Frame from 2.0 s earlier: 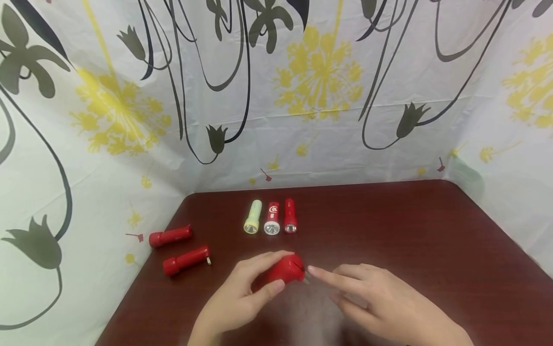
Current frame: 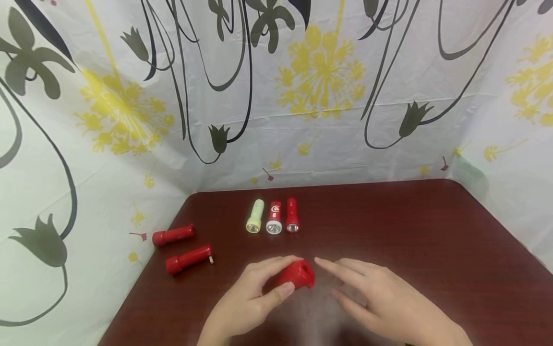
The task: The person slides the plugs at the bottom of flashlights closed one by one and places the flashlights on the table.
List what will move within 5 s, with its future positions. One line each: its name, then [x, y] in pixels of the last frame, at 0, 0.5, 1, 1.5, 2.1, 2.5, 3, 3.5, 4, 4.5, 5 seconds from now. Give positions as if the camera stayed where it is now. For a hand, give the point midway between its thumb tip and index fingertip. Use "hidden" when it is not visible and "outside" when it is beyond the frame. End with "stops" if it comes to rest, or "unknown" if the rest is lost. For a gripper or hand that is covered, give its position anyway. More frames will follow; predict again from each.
red flashlight: [292, 277] [283, 273] [285, 272] [307, 209] [314, 214] [312, 217] [309, 213] stops
left hand: [305, 273] [298, 270] [300, 246] [317, 193] [321, 201] [320, 203] [322, 196] [322, 236] [293, 272] [290, 272] [265, 263]
right hand: [327, 280] [350, 280] [355, 281] [351, 288] [352, 292] [350, 293] [350, 290] [356, 281] [351, 286] stops

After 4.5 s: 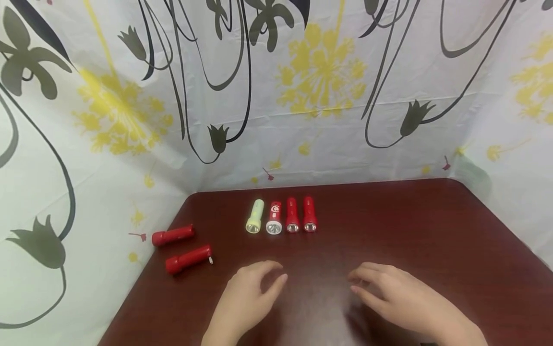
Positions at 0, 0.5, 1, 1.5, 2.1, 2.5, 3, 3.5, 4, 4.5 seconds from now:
red flashlight: [188, 259] [188, 259] [199, 255] [199, 255] [199, 254] [212, 246] [262, 267] [284, 275] [289, 278] [293, 280]
left hand: [290, 273] [264, 264] [204, 254] [202, 256] [205, 256] [222, 250] [277, 270] [299, 277] [305, 282] [308, 283]
right hand: [353, 288] [351, 290] [342, 298] [340, 302] [340, 302] [342, 296] [338, 283] [330, 287] [332, 294] [332, 295]

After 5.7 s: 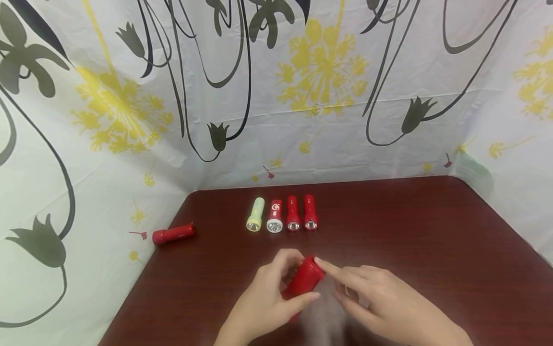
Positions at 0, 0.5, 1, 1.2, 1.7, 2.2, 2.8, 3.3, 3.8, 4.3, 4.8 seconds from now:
red flashlight: [302, 282] [302, 277] [308, 222] [317, 205] [329, 207] [334, 216] [335, 220] [337, 221] [331, 214] stops
left hand: [318, 279] [320, 259] [322, 207] [328, 191] [336, 192] [343, 204] [342, 204] [343, 204] [343, 198] [317, 246] [294, 276]
right hand: [332, 281] [345, 286] [349, 297] [346, 303] [345, 303] [351, 301] [353, 300] [354, 301] [355, 299] [361, 282] [349, 295]

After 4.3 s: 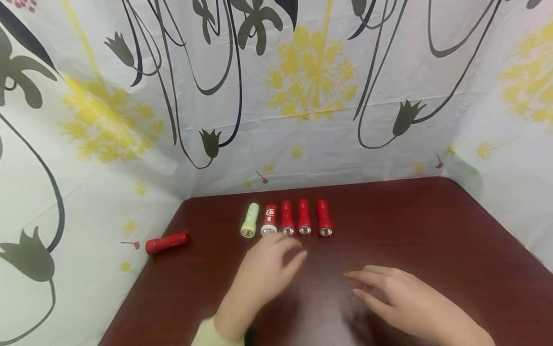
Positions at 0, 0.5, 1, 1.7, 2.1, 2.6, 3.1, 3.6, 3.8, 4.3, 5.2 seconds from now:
red flashlight: [168, 242] [168, 242] [168, 242] [168, 242] [168, 242] [168, 242] [167, 240] [180, 228] [188, 219] [215, 233] [275, 297]
left hand: [308, 251] [286, 282] [290, 287] [289, 289] [289, 288] [202, 231] [184, 238] [193, 229] [202, 216] [235, 224] [299, 292]
right hand: [353, 287] [341, 300] [342, 302] [342, 304] [342, 306] [342, 306] [344, 309] [344, 309] [343, 308] [345, 283] [322, 311]

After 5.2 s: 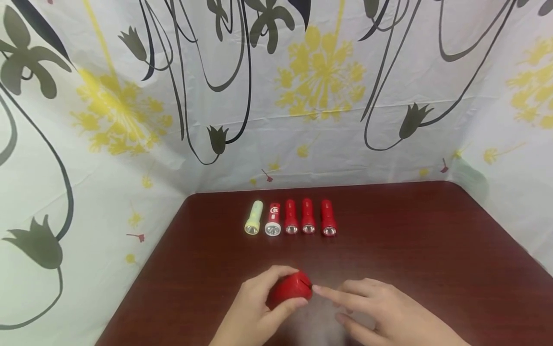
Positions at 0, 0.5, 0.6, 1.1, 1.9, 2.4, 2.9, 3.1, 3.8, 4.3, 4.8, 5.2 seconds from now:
red flashlight: [289, 290] [291, 300] [293, 302] [296, 304] [296, 300] [297, 301] [301, 299] [303, 300] [328, 210] [347, 211] [354, 218] [352, 220]
left hand: [308, 288] [314, 299] [315, 300] [319, 303] [317, 296] [317, 299] [321, 295] [323, 283] [343, 193] [357, 201] [360, 205] [358, 206]
right hand: [330, 307] [331, 320] [332, 322] [335, 322] [322, 311] [324, 308] [330, 305] [335, 299] [330, 304] [333, 296] [339, 304] [338, 307]

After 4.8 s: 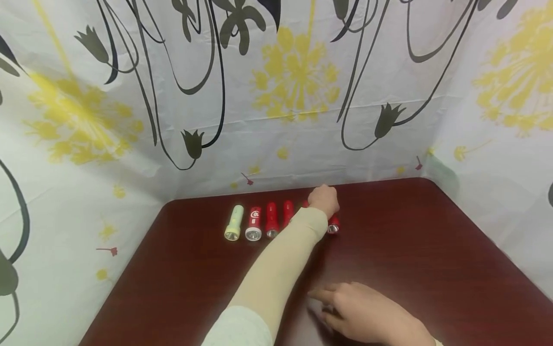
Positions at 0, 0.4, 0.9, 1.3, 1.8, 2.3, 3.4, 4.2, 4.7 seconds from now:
red flashlight: [333, 218] [331, 221] [335, 216] [358, 211] [358, 211] [358, 211] [361, 212] [355, 224] [334, 225]
left hand: [339, 204] [337, 206] [329, 197] [304, 215] [270, 272] [264, 280] [358, 201] [363, 207] [340, 215]
right hand: [318, 307] [317, 311] [320, 305] [330, 287] [335, 277] [356, 241] [365, 263] [355, 278] [349, 284]

